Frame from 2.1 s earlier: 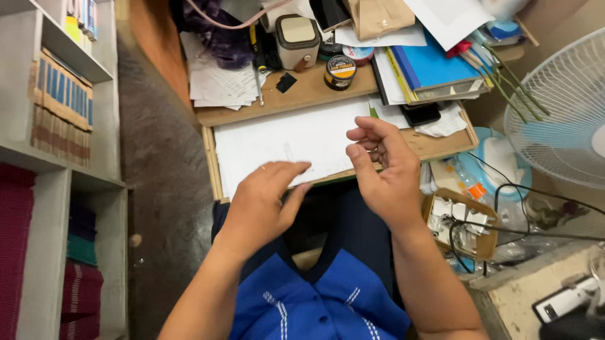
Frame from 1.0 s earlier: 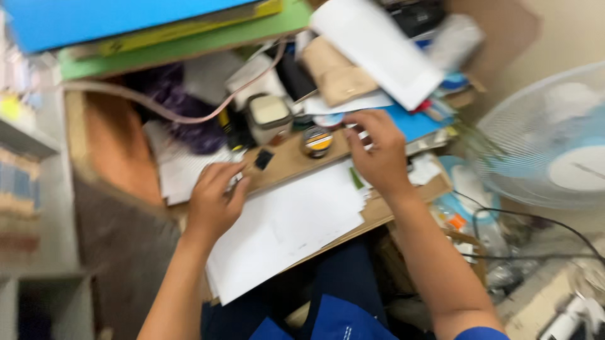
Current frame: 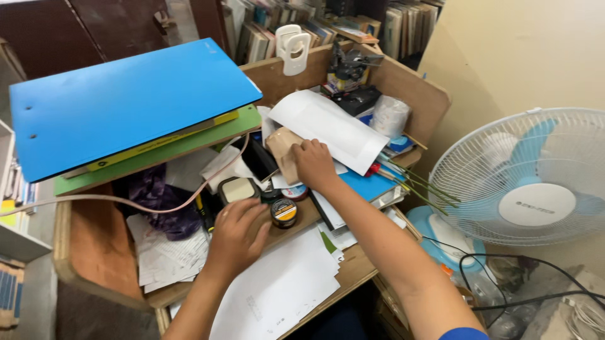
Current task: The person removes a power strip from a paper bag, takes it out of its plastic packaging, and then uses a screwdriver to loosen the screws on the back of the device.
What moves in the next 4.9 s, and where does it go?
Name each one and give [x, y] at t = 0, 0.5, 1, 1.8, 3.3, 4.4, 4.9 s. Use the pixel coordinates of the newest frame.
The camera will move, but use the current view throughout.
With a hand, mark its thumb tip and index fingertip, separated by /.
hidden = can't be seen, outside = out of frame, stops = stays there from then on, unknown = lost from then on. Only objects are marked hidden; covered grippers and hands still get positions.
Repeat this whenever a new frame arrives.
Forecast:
brown paper bag: [283, 151] [291, 158] [291, 154] [264, 177] [226, 255] [222, 260] [212, 249]
left hand: [268, 222]/[265, 207] [278, 166]/[283, 150] [276, 156]/[276, 147] [267, 189]/[247, 178] [224, 279]/[193, 262] [191, 272]/[166, 264] [165, 267]/[151, 272]
right hand: [298, 158]/[296, 150] [300, 153]/[300, 154] [302, 153]/[300, 154] [284, 212]/[282, 196] [237, 300]/[242, 299] [279, 258]/[281, 257] [322, 244]/[322, 246]

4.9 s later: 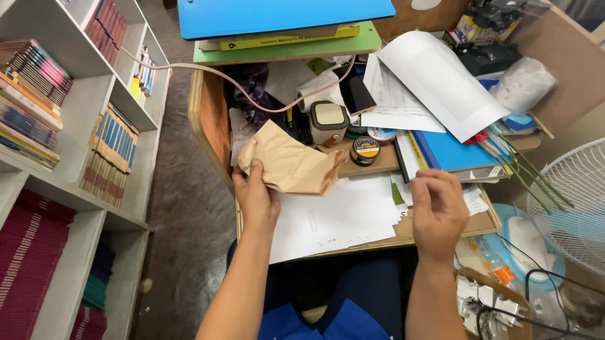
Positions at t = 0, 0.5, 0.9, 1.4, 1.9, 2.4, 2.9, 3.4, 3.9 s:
brown paper bag: [288, 162] [299, 168] [303, 171] [318, 178] [306, 174] [279, 159] [247, 179] [246, 207] [255, 212]
packaged white power strip: hidden hidden hidden hidden hidden outside [375, 286] [356, 311] [335, 329]
blue plug in clear packet with green label: hidden hidden hidden hidden hidden [353, 305] [377, 271] [365, 293] [338, 321]
left hand: [255, 158]/[241, 159] [260, 155]/[246, 155] [255, 153]/[249, 154] [262, 157]/[263, 149] [261, 163]/[234, 131] [215, 151]/[220, 138] [164, 198]/[176, 183] [189, 222]/[208, 195] [207, 218]/[228, 197]
right hand: [410, 181]/[409, 184] [346, 192]/[343, 192] [332, 207]/[332, 211] [320, 206]/[315, 198] [326, 177]/[307, 167] [357, 171]/[321, 163] [385, 185]/[356, 178] [377, 186]/[348, 182] [333, 190]/[332, 186]

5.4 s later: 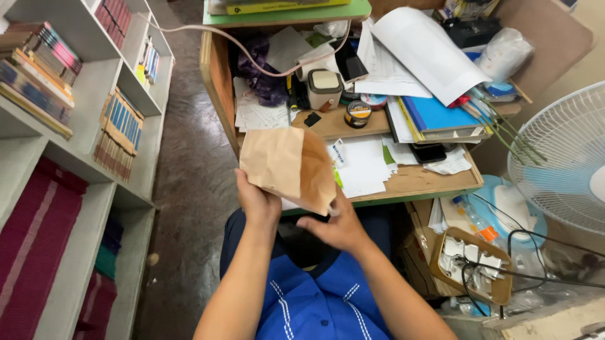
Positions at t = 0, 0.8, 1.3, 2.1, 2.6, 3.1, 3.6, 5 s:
brown paper bag: [288, 168] [345, 155] [320, 176] [330, 198] [324, 191] [326, 198] [323, 214] [313, 194]
left hand: [237, 170]/[252, 157] [292, 167]/[285, 123] [303, 173]/[292, 134] [283, 181]/[299, 149] [304, 195]/[306, 149] [310, 200]/[317, 165] [302, 221]/[313, 212] [325, 186]/[307, 182]
right hand: [303, 219]/[312, 188] [375, 161]/[369, 144] [347, 183]/[363, 137] [353, 171]/[359, 176] [348, 211]/[355, 157] [366, 209]/[351, 172] [343, 213]/[343, 204] [322, 219]/[319, 196]

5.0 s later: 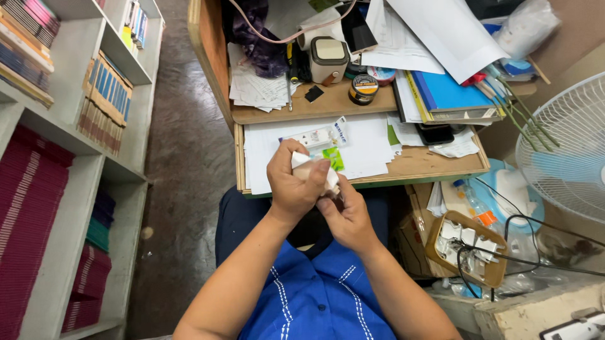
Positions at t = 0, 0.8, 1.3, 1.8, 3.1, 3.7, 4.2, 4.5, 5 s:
brown paper bag: [315, 175] [360, 125] [345, 92] [299, 38] [275, 21] stops
blue plug in clear packet with green label: [330, 158] [330, 158] [330, 158] [330, 158] [330, 158] [330, 158] [330, 158] [315, 164] [318, 152]
left hand: [327, 166]/[307, 160] [332, 117]/[351, 112] [323, 151]/[326, 140] [283, 87]/[275, 61] [366, 324]/[387, 305] [274, 176]/[274, 168] [283, 172]/[278, 161] [301, 172]/[292, 152] [295, 156]/[290, 147]
right hand: [322, 201]/[320, 175] [365, 144]/[363, 143] [357, 115]/[353, 115] [305, 42]/[318, 29] [308, 212]/[302, 210] [319, 185]/[323, 165] [317, 184]/[319, 164] [326, 180]/[330, 160] [330, 151]/[333, 136]

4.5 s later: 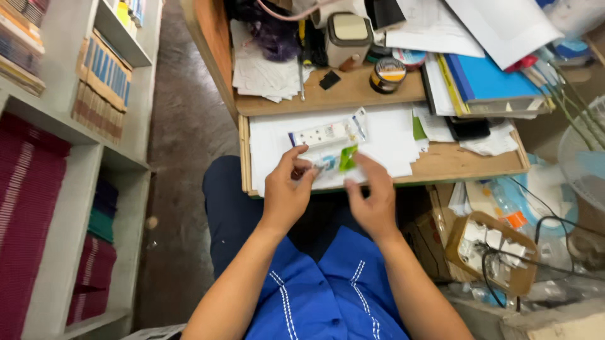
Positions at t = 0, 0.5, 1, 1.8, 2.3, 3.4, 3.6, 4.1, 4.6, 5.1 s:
blue plug in clear packet with green label: [333, 161] [336, 147] [328, 140] [323, 154] [314, 172] [322, 177] [326, 173] [328, 162] [334, 150] [334, 149]
left hand: [316, 170]/[307, 147] [310, 153]/[305, 142] [315, 141]/[309, 141] [330, 162]/[326, 138] [313, 150]/[311, 148] [322, 155]/[324, 156] [321, 151]/[324, 153] [331, 154]/[329, 146] [330, 138]/[327, 140] [331, 121]/[324, 128]
right hand: [345, 179]/[350, 157] [351, 147]/[354, 129] [347, 147]/[362, 129] [334, 157]/[329, 153] [331, 154]/[325, 156] [327, 159]/[324, 155] [334, 153]/[327, 151] [337, 153]/[334, 151] [344, 133]/[342, 135] [342, 118]/[337, 113]

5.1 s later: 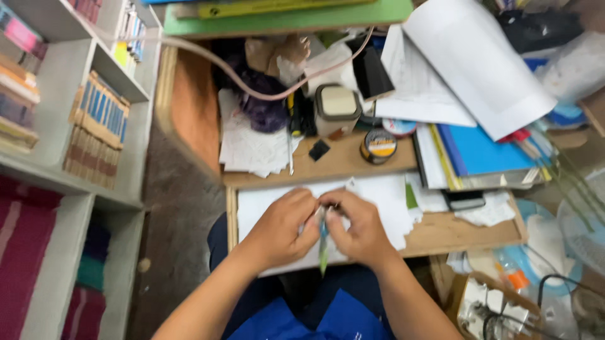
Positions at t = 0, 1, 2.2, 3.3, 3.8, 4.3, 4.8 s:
blue plug in clear packet with green label: [323, 234] [320, 201] [325, 185] [318, 181] [323, 203] [321, 206] [336, 186]
left hand: [319, 219]/[312, 223] [329, 198]/[318, 183] [314, 185]/[322, 176] [318, 181]/[322, 181] [329, 182]/[322, 182] [338, 191]/[332, 192] [335, 184]/[334, 169]
right hand: [330, 211]/[325, 205] [337, 193]/[333, 191] [334, 188]/[333, 188] [325, 184]/[324, 186] [333, 182]/[324, 184] [334, 193]/[335, 195] [346, 178]/[344, 179]

